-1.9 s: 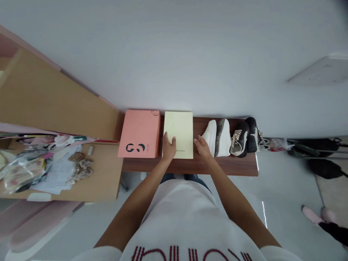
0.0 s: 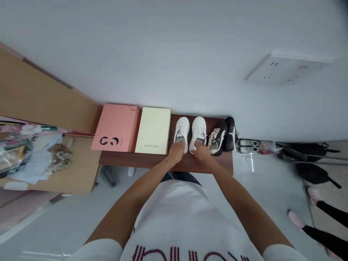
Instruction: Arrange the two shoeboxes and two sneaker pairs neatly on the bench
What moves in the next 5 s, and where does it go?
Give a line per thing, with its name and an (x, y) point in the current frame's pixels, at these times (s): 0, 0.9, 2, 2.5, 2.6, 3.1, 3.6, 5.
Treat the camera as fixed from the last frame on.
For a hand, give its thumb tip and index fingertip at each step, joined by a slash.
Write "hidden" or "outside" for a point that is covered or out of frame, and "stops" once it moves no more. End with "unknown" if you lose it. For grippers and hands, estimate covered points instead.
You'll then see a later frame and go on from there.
black sneaker with cream laces: (230, 133) (230, 133) (231, 134) (231, 135) (231, 136) (229, 134) (228, 134) (224, 137)
left hand: (183, 152)/(184, 148) (182, 145)/(183, 143) (215, 157)/(213, 151) (214, 153)/(214, 151) (215, 153)/(216, 150) (218, 148)/(218, 148) (216, 148)/(216, 148) (95, 140)/(93, 134)
right hand: (193, 151)/(195, 147) (190, 149)/(190, 145) (226, 148)/(230, 143) (226, 153)/(229, 149) (226, 154)/(228, 150) (225, 150)/(224, 147) (224, 149)/(223, 146) (134, 159)/(133, 152)

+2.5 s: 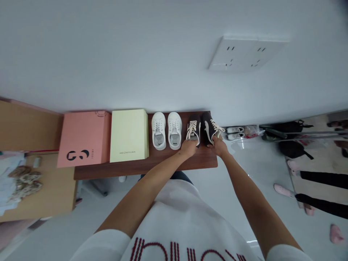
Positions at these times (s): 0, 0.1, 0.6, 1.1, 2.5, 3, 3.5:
pink shoebox: (84, 138) (84, 138) (84, 138) (84, 138) (85, 140) (93, 140) (91, 143)
black sneaker with cream laces: (210, 128) (211, 129) (209, 127) (208, 127) (203, 131) stops
left hand: (196, 149)/(196, 146) (197, 149)/(197, 146) (199, 144)/(199, 143) (198, 143)/(198, 143) (58, 158)/(55, 152) (59, 148)/(78, 148) (58, 167)/(72, 159)
right hand: (209, 146)/(211, 142) (208, 148)/(210, 143) (207, 144)/(206, 140) (206, 143)/(205, 140) (105, 173)/(105, 165) (93, 148)/(110, 145) (81, 155)/(106, 141)

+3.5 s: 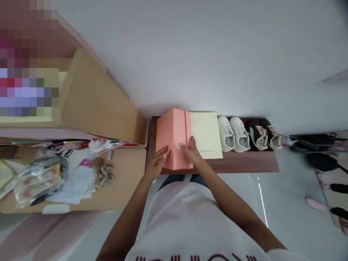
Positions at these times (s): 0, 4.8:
pink shoebox: (174, 138) (166, 136)
black sneaker with cream laces: (273, 135) (280, 130)
left hand: (169, 155)/(170, 150) (263, 144)/(265, 145)
right hand: (179, 147)/(188, 137) (280, 142)/(275, 140)

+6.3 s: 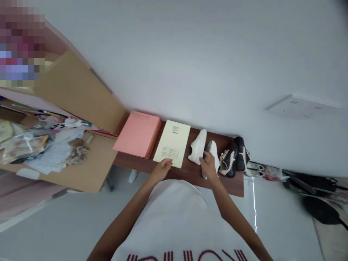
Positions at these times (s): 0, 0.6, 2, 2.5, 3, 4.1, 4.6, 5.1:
pink shoebox: (137, 134) (137, 134) (139, 135) (139, 135) (135, 135) (124, 130) (126, 130) (140, 132)
left hand: (170, 164)/(173, 161) (118, 156)/(117, 159) (128, 134)/(128, 132) (129, 135)/(131, 136) unknown
right hand: (200, 157)/(203, 153) (147, 157)/(152, 153) unknown

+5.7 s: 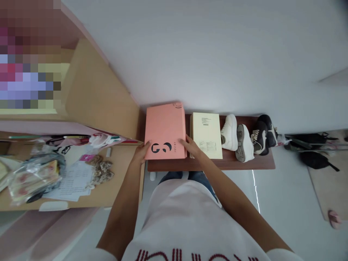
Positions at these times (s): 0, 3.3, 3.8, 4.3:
right hand: (178, 140)/(179, 135) (215, 146)/(212, 137) (229, 144)/(225, 138) (222, 143)/(219, 138)

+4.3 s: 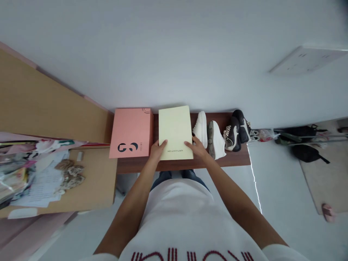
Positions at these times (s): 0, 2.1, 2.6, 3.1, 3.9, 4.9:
white sneaker: (216, 140) hidden (218, 137) (217, 129) (212, 127) (212, 128)
left hand: (167, 140)/(165, 140) (203, 147)/(195, 140) (206, 145)/(202, 142) (207, 144)/(208, 142) (205, 143)/(205, 142) (233, 153)/(230, 148)

